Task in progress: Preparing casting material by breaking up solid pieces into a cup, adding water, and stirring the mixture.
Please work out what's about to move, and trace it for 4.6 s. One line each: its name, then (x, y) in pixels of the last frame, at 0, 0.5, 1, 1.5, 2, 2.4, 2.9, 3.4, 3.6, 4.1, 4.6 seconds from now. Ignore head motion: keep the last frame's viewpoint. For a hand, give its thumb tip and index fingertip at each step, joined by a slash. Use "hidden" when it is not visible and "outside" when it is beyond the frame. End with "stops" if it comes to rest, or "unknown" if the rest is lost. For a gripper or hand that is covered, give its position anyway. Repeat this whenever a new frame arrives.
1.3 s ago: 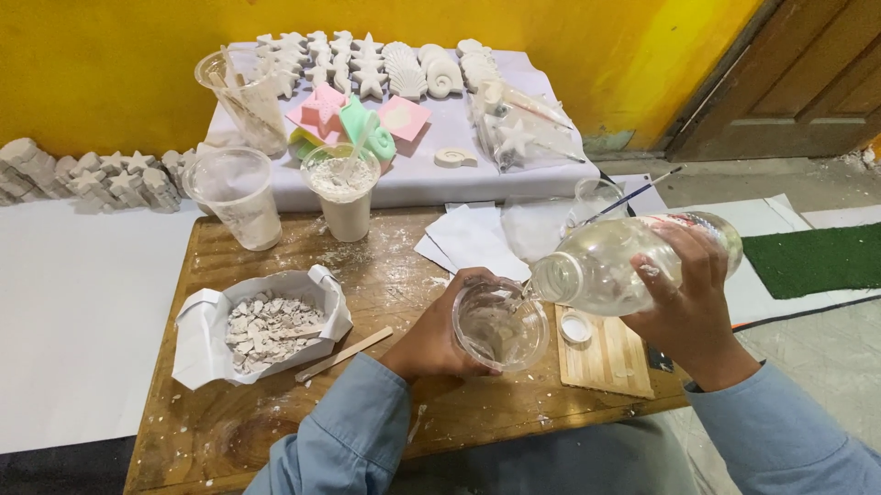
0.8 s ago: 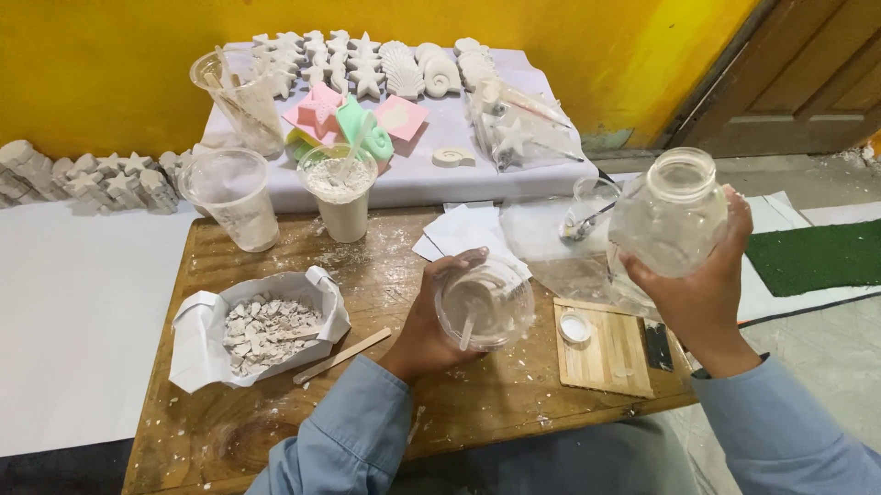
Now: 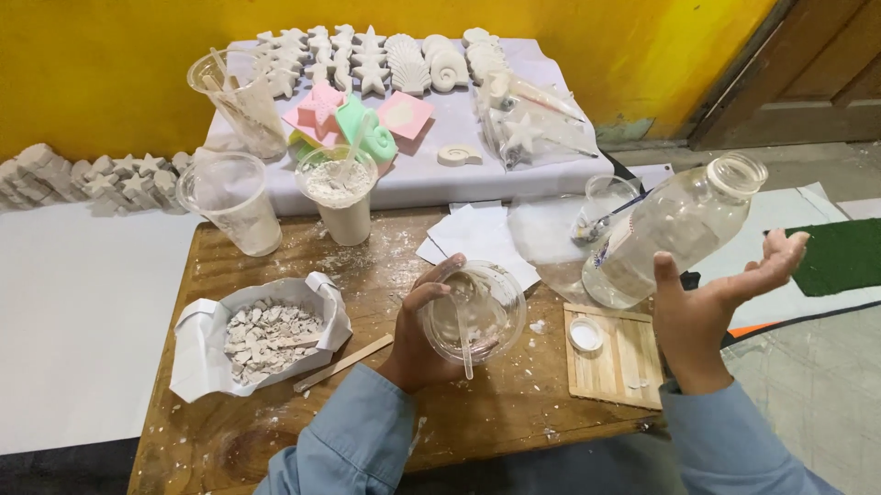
clear plastic mixing cup: (472, 313) (460, 288) (461, 286) (467, 290) stops
small translucent stirring spoon: (464, 340) (462, 295) (472, 277) (483, 257) (494, 247) (481, 262) (484, 262) hidden hidden hidden hidden
left hand: (498, 351)/(447, 292) (485, 324)/(440, 274) (487, 320)/(443, 269) (486, 316)/(450, 274) (491, 320)/(454, 273) stops
right hand: (661, 253)/(795, 241) (468, 335)/(459, 324) (482, 292)/(463, 304) (488, 283)/(479, 296) (505, 289)/(501, 285) (482, 291)/(479, 298) (482, 295)/(485, 292) (477, 295)/(478, 294) (484, 302)/(482, 304) (470, 304)/(469, 302) (479, 303)/(472, 308)

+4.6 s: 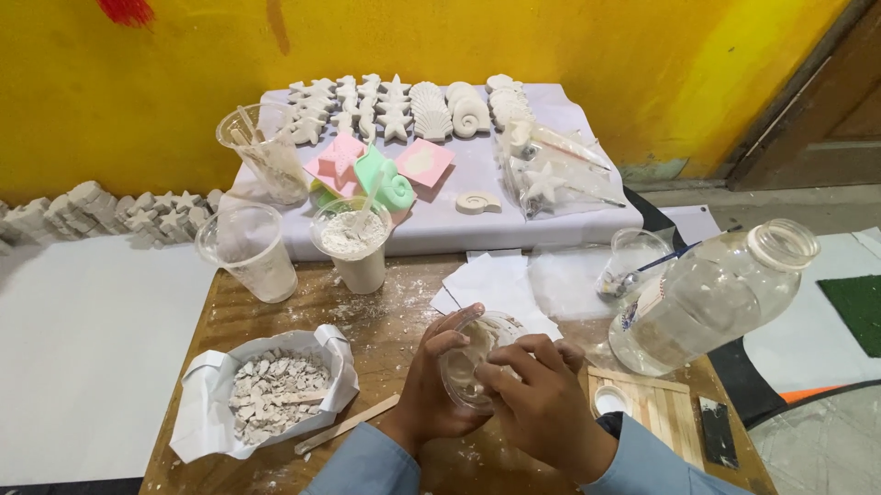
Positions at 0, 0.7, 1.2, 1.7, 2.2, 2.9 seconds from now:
right hand: (491, 372)/(483, 377) (486, 374)/(479, 371) (501, 355)/(487, 356) (502, 368)/(494, 365) (497, 369)/(489, 394) (488, 375)/(488, 376)

